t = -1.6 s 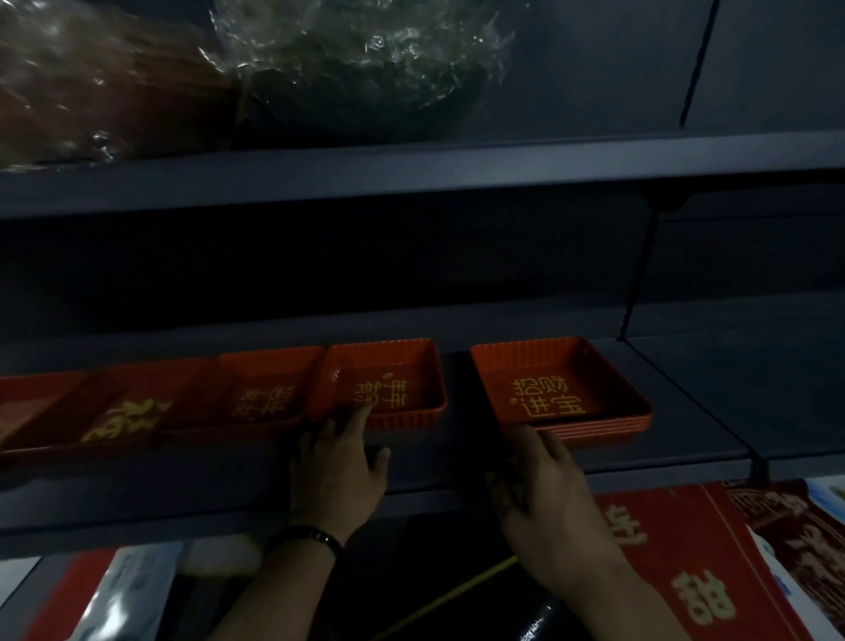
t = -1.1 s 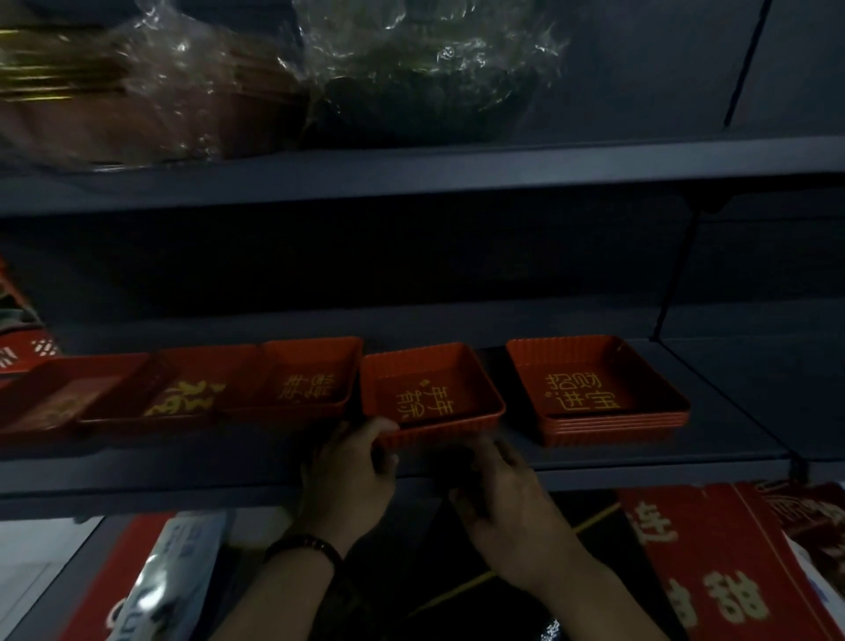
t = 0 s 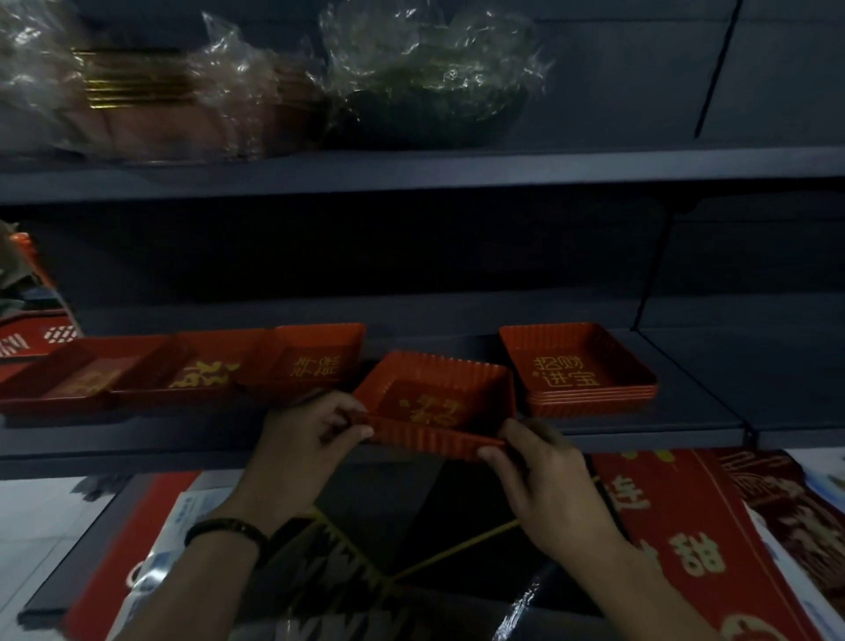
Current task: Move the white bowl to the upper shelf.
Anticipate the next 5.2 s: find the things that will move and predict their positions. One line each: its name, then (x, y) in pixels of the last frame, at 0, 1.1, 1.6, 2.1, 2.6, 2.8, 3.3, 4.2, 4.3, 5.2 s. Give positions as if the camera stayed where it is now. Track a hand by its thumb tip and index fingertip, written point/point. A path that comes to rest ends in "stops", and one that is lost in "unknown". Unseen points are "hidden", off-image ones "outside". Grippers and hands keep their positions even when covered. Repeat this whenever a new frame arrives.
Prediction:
red square tray with gold lettering: (434, 404) (604, 335) (593, 335) (533, 345) (433, 351) stops
red square tray with gold lettering: (308, 359) (308, 359) (308, 359) (308, 359) (308, 359) (308, 359) (314, 362) (296, 412) (296, 413) (397, 354)
left hand: (368, 430)/(367, 420) (543, 381)/(543, 362) (540, 387)/(544, 380) (472, 400)/(478, 392) (363, 414)/(359, 386) (305, 419)/(298, 382) (337, 401)/(327, 373) (259, 467)/(232, 477) (254, 468)/(223, 478) (340, 390)/(331, 388)
right hand: (485, 446)/(491, 444) (651, 370)/(648, 353) (637, 380)/(637, 369) (570, 398)/(577, 372) (481, 413)/(518, 368) (431, 417)/(445, 371) (372, 432)/(370, 403) (373, 448)/(361, 393) (372, 446)/(358, 403) (462, 373)/(455, 360)

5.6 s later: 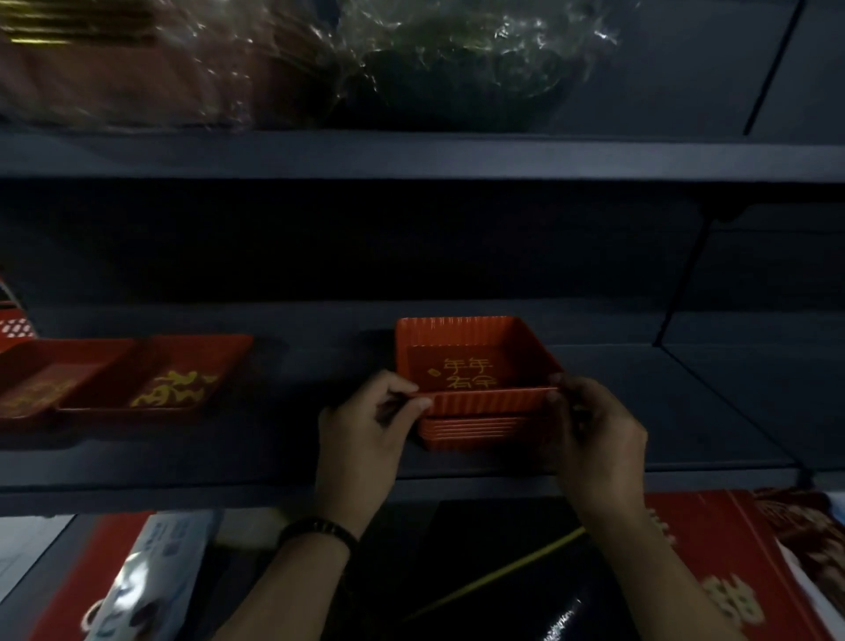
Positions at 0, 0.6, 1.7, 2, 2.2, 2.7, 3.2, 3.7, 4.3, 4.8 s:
red square tray with gold lettering: (473, 366) (485, 376) (472, 391) stops
red square tray with large gold 福 character: (165, 378) (165, 378) (165, 378) (165, 378) (171, 377) (198, 410) (237, 415) (293, 419) (336, 388) (467, 365)
left hand: (426, 403)/(416, 400) (440, 405)/(433, 396) (233, 456)/(231, 429) (174, 438)/(166, 405) (162, 448)/(153, 398) (200, 488)/(247, 408) (151, 478)/(172, 467) (224, 494)/(241, 452) (217, 457)/(219, 448) (392, 400)/(395, 382)
right hand: (559, 394)/(553, 378) (567, 399)/(562, 375) (342, 478)/(335, 434) (278, 492)/(286, 436) (275, 490)/(281, 435) (288, 495)/(294, 443) (276, 516)/(281, 455) (295, 494)/(304, 476) (382, 453)/(377, 454) (545, 398)/(545, 380)

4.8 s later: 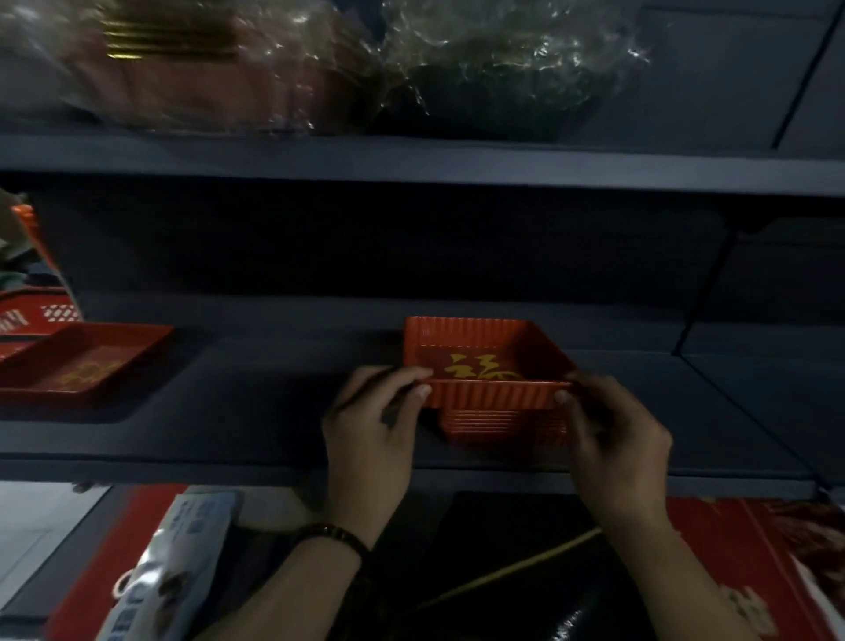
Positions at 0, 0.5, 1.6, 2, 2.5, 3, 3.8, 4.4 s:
red square tray with large gold 福 character: (486, 365) (503, 372) (535, 374) stops
red square tray with gold lettering: (77, 363) (77, 363) (77, 363) (77, 363) (87, 369) (84, 416) (266, 422) (377, 351)
left hand: (421, 390)/(424, 373) (453, 388)/(455, 371) (219, 443)/(235, 444) (65, 446)/(82, 440) (28, 441)/(29, 427) (89, 466)/(81, 451) (186, 485)/(163, 485) (299, 400)/(293, 389)
right hand: (566, 396)/(567, 378) (581, 394)/(581, 376) (307, 444)/(313, 420) (140, 420)/(153, 398) (84, 416)/(75, 392) (99, 456)/(73, 464) (330, 453)/(324, 440) (464, 388)/(456, 376)

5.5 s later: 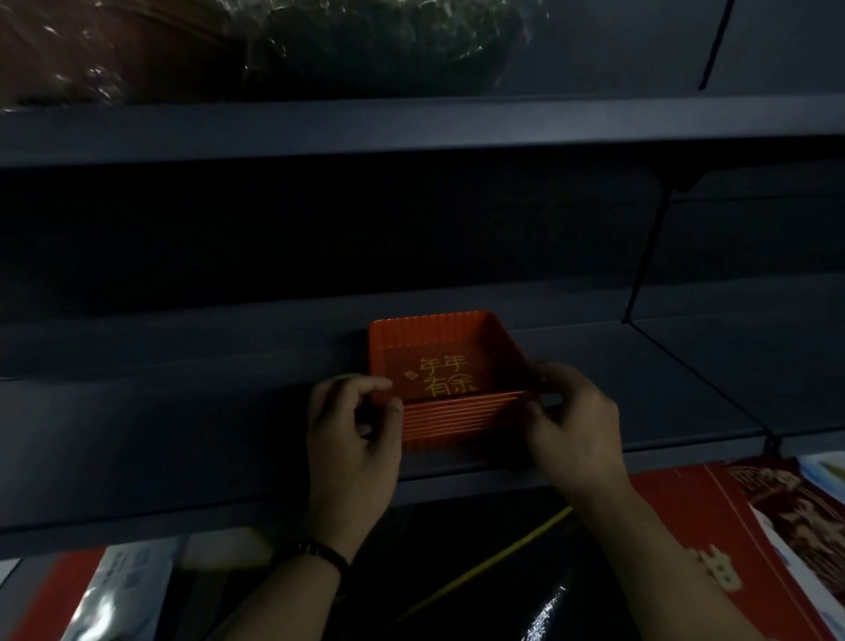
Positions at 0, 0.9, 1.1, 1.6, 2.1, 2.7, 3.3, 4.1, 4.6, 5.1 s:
red square tray with gold lettering: (446, 361) (465, 360) (501, 367) outside outside outside outside outside stops
stack of red square trays: (456, 410) (470, 414) (511, 445) hidden outside (720, 11) outside outside stops
plastic-wrapped green bowls: (389, 42) (389, 42) (389, 42) (389, 42) (389, 42) (389, 42) (389, 42) (389, 42) outside outside
left hand: (395, 400)/(391, 387) (381, 380)/(412, 374) (392, 386)/(431, 396) unknown
right hand: (530, 395)/(522, 365) (568, 374)/(547, 392) (630, 381)/(610, 421) unknown

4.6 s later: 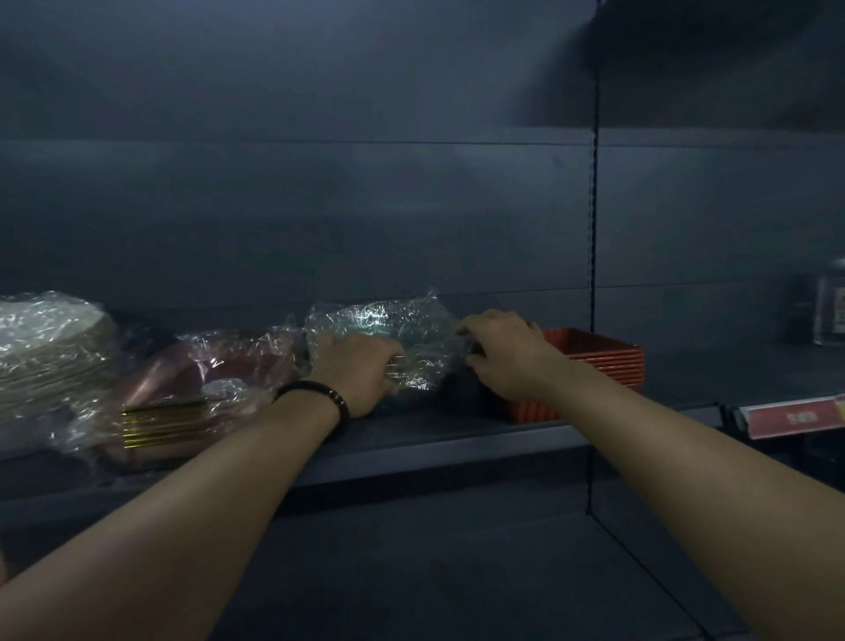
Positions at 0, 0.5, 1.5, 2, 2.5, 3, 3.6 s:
plastic-wrapped green bowls: (384, 350) (388, 361) (396, 366) stops
plastic-wrapped pink gold-rimmed dishes: (198, 394) (198, 394) (198, 394) (206, 397) (216, 395) (221, 396) (211, 400)
left hand: (401, 385)/(403, 355) (412, 397)/(416, 368) (174, 350)/(171, 337) (87, 382)/(116, 403) (126, 369)/(157, 394) (137, 371)/(175, 388) outside
right hand: (472, 357)/(458, 329) (473, 361)/(449, 350) (344, 356)/(329, 355) (224, 441)/(241, 416) (212, 430)/(228, 408) (226, 436)/(240, 406) outside

